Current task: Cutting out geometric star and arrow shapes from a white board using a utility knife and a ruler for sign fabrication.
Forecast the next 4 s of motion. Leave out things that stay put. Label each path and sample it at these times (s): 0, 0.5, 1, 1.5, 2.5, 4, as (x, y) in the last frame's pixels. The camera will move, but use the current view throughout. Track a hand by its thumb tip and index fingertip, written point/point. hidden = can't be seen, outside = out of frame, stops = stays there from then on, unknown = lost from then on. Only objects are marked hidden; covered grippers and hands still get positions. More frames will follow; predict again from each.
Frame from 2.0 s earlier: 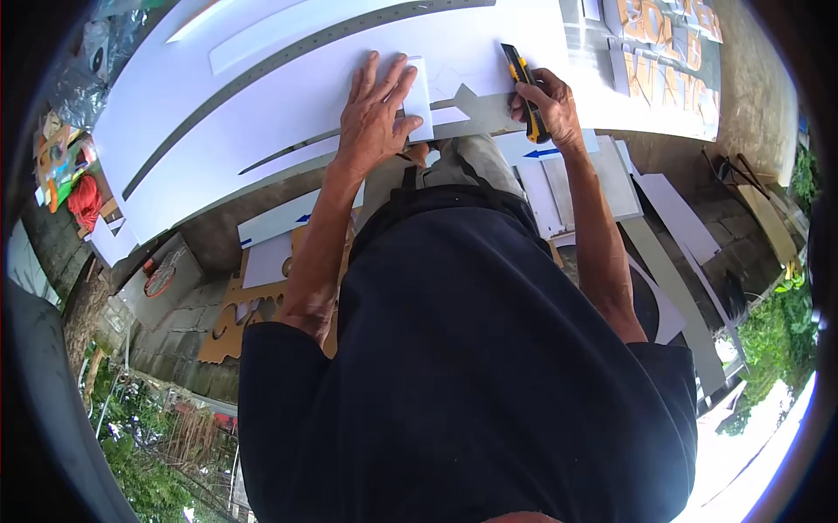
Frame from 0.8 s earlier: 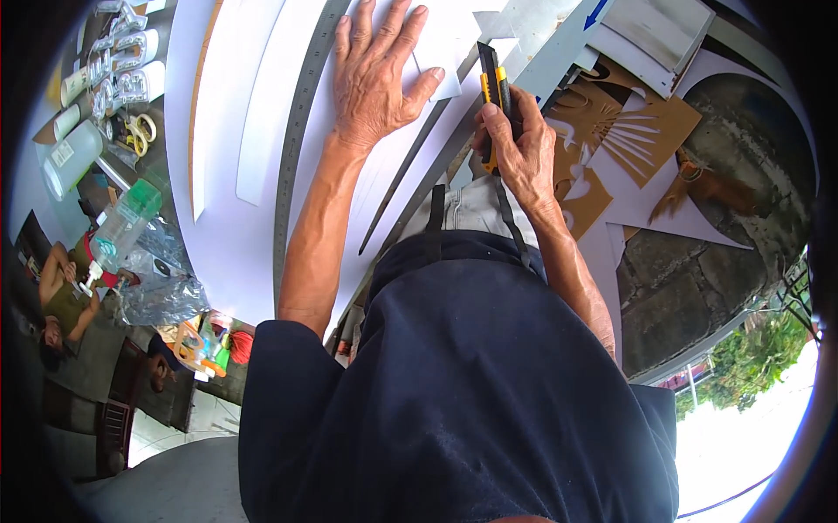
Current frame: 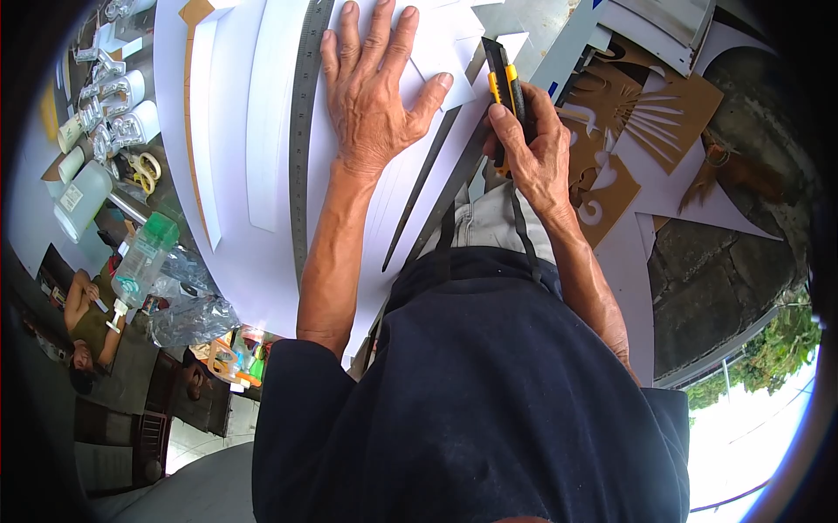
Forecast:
yellow and black utility knife: (505, 102) (502, 101) (502, 100) (501, 101) (494, 77) (464, 53)
right hand: (494, 104)/(501, 91) (493, 107)/(500, 93) (492, 106)/(499, 92) (493, 106)/(500, 92) (484, 90)/(498, 71) (467, 87)/(482, 72)

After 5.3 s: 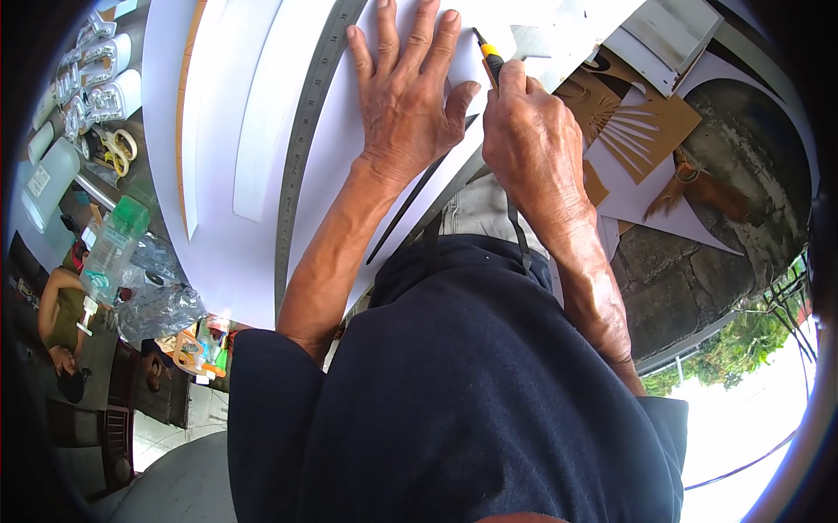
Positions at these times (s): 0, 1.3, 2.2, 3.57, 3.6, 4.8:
yellow and black utility knife: (496, 71) (474, 85) (472, 87) (491, 95) (491, 95) (482, 85)
right hand: (503, 105)/(512, 93) (482, 127)/(506, 93) (483, 135)/(505, 96) (487, 121)/(505, 92) (486, 121)/(505, 93) (481, 113)/(504, 109)

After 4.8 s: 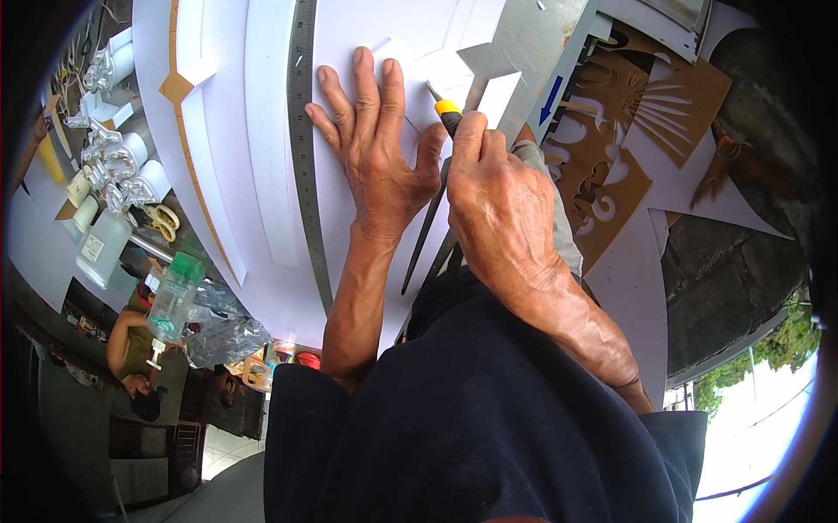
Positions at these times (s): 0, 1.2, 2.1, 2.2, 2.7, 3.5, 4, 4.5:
yellow and black utility knife: (453, 123) (476, 106) (462, 101) (458, 98) (470, 109) (472, 109) (540, 131) (556, 150)
small white rectangular guide piece: hidden (426, 95) (426, 91) (426, 92) (426, 94) (426, 93) (412, 110) (421, 101)
right hand: (458, 153)/(482, 143) (471, 136)/(484, 101) (467, 133)/(473, 95) (467, 135)/(476, 108) (492, 156)/(496, 140) (490, 155)/(498, 135) (528, 152)/(543, 119) (541, 170)/(550, 133)

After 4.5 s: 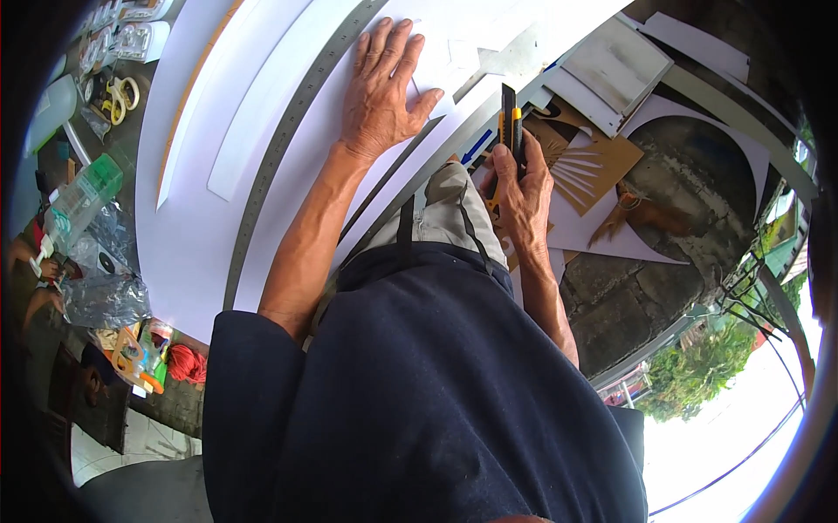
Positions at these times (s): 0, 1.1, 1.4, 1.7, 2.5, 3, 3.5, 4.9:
yellow and black utility knife: (511, 137) (550, 8) outside outside (522, 29) stops
small white rectangular guide piece: (423, 76) (451, 69) (459, 65) (456, 66) (464, 63) stops
left hand: (440, 89)/(426, 37) (483, 76)/(414, 53) (489, 65)/(421, 54) (484, 56)/(419, 50) (511, 63)/(414, 53) (493, 58)/(417, 55) stops
right hand: (499, 145)/(506, 129) (557, 26)/outside (537, 16)/outside (521, 14)/outside (531, 39)/(509, 34) (532, 34)/(509, 25) stops

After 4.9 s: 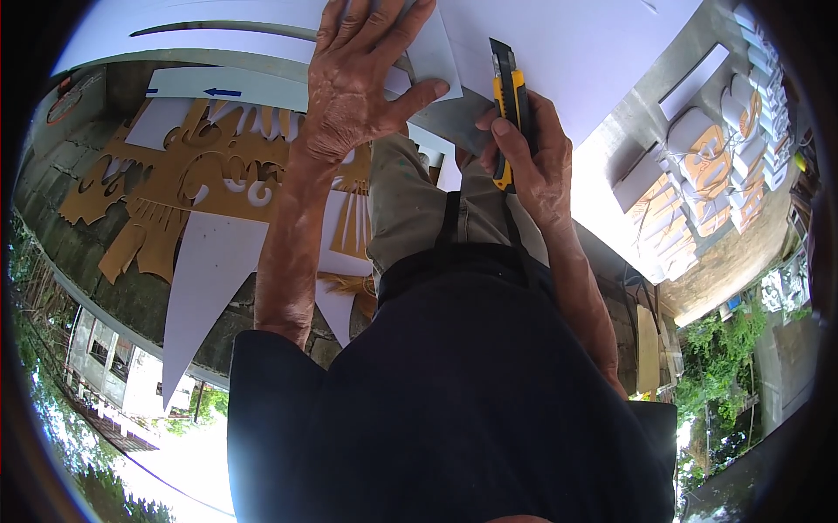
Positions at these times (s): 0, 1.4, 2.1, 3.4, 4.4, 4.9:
yellow and black utility knife: (509, 109) (474, 63) (470, 61) (454, 80) stops
small white rectangular guide piece: (432, 52) (432, 56) (431, 50) (421, 46) stops
left hand: (444, 82)/outside (447, 82)/outside (458, 90)/(443, 7) (442, 92)/(428, 12) (428, 92)/(415, 15) (429, 95)/(416, 16)
right hand: (499, 118)/(504, 96) (466, 90)/(484, 72) (468, 107)/(490, 71) (460, 120)/(487, 92) (454, 126)/(483, 97) (458, 131)/(486, 96)

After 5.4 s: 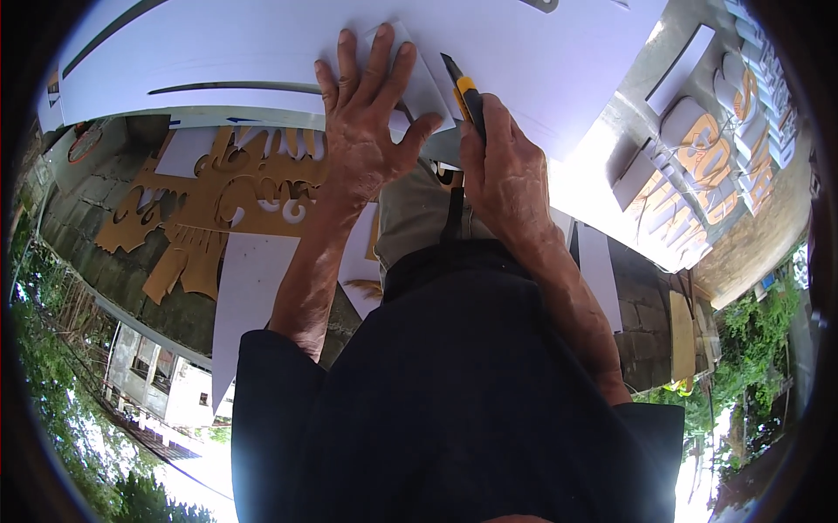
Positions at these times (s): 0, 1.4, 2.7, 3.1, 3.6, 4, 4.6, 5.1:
yellow and black utility knife: (471, 105) (448, 92) (527, 107) (539, 117) (556, 129) (541, 136) (544, 141) (557, 132)
small white rectangular guide piece: (419, 84) (419, 80) (383, 58) (374, 43) (370, 51) (367, 51) (368, 53) (362, 58)
left hand: (442, 117)/(410, 50) (444, 118)/(419, 50) (400, 81)/(372, 14) (371, 63)/(380, 7) (355, 75)/(393, 27) (355, 76)/(390, 18) (356, 76)/(394, 19) (356, 84)/(381, 22)
right hand: (465, 129)/(486, 108) (453, 138)/(476, 102) (522, 115)/(529, 100) (536, 113)/(529, 107) (556, 127)/(537, 124) (552, 128)/(533, 122) (561, 133)/(545, 129) (558, 127)/(541, 122)

